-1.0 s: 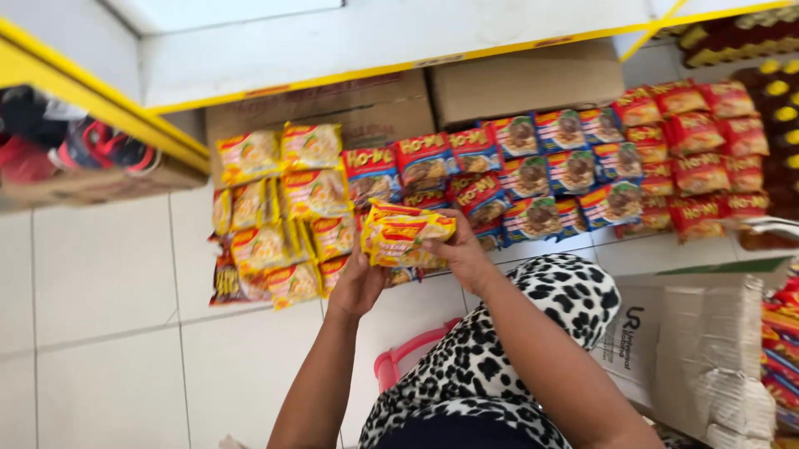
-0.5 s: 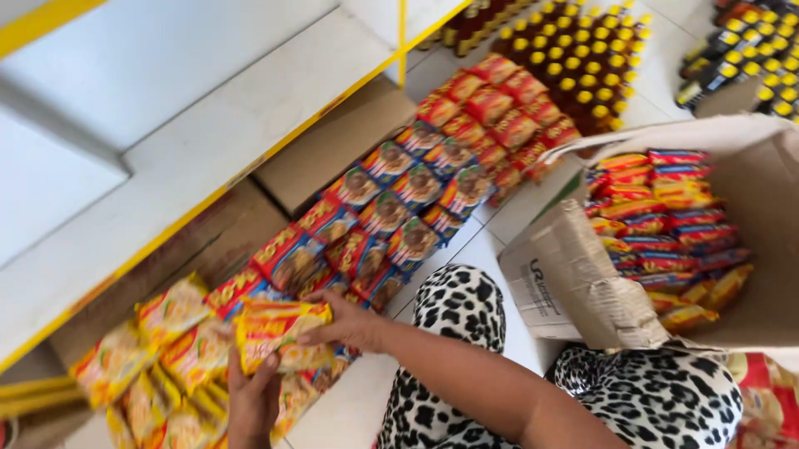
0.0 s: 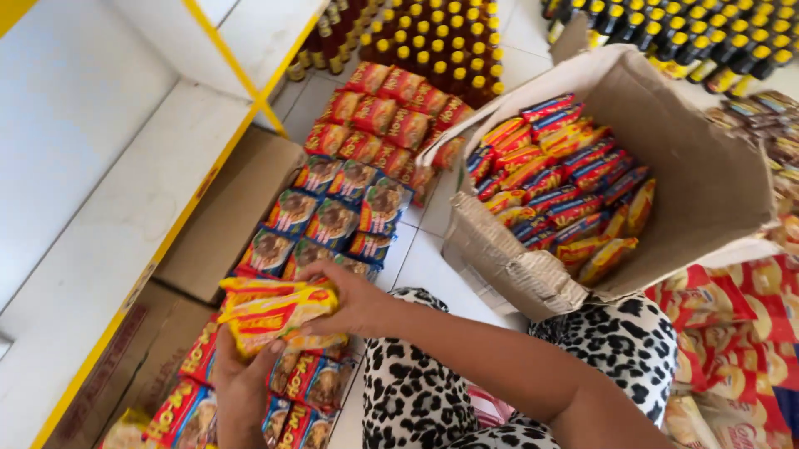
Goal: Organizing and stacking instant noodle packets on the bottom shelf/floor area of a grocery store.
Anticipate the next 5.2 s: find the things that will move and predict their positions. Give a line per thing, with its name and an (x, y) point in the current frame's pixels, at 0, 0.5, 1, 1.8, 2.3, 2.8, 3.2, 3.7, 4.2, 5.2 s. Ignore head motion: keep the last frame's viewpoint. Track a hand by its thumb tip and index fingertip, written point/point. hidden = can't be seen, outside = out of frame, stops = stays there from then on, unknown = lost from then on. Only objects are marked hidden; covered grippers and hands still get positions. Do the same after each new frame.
bunch of yellow noodle packets: (277, 314) (558, 147) (599, 174) (585, 204) (587, 194) (569, 228) stops
red and blue Ho-Mi noodle packet: (307, 378) (307, 378) (307, 378) (307, 378) (307, 378) (307, 378) (307, 378) (307, 378) (307, 378) (270, 300)
left hand: (280, 340)/(256, 311) (534, 178)/(531, 126) (552, 207)/(543, 186) (540, 224)/(530, 212) (537, 232)/(530, 215) (561, 239)/(520, 236) (554, 144)/(532, 128) (323, 272)/(343, 269) (289, 307)/(287, 310) (275, 329)/(282, 315)
right hand: (309, 332)/(303, 283) (565, 198)/(569, 123) (619, 202)/(617, 149) (554, 239)/(538, 229) (556, 230)/(540, 214) (577, 207)/(573, 182) (558, 172)/(554, 149) (331, 261)/(322, 232) (307, 284)/(310, 278) (297, 300)/(302, 285)

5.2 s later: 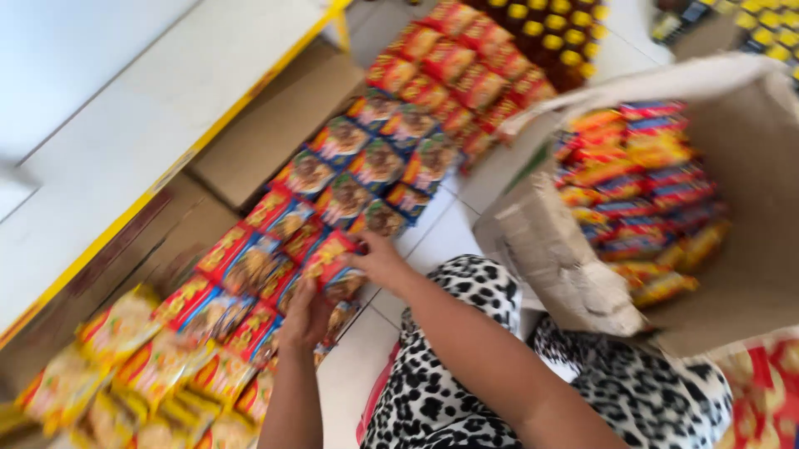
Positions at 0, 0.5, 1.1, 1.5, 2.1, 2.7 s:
red and blue Ho-Mi noodle packet: (333, 266) (365, 269) (351, 281) (347, 273) (338, 281) (369, 223)
red and blue Ho-Mi noodle packet: (241, 262) (241, 262) (253, 258) (280, 275) (303, 268) (377, 190)
left hand: (311, 280)/(319, 267) (321, 283)/(329, 273) (248, 276)/(259, 273) (279, 299)/(272, 295) (297, 306)/(282, 274) (376, 240)/(344, 186)
right hand: (340, 259)/(345, 242) (338, 278)/(343, 252) (332, 290)/(336, 262) (332, 282)/(334, 259) (325, 287)/(328, 244) (401, 223)/(406, 190)

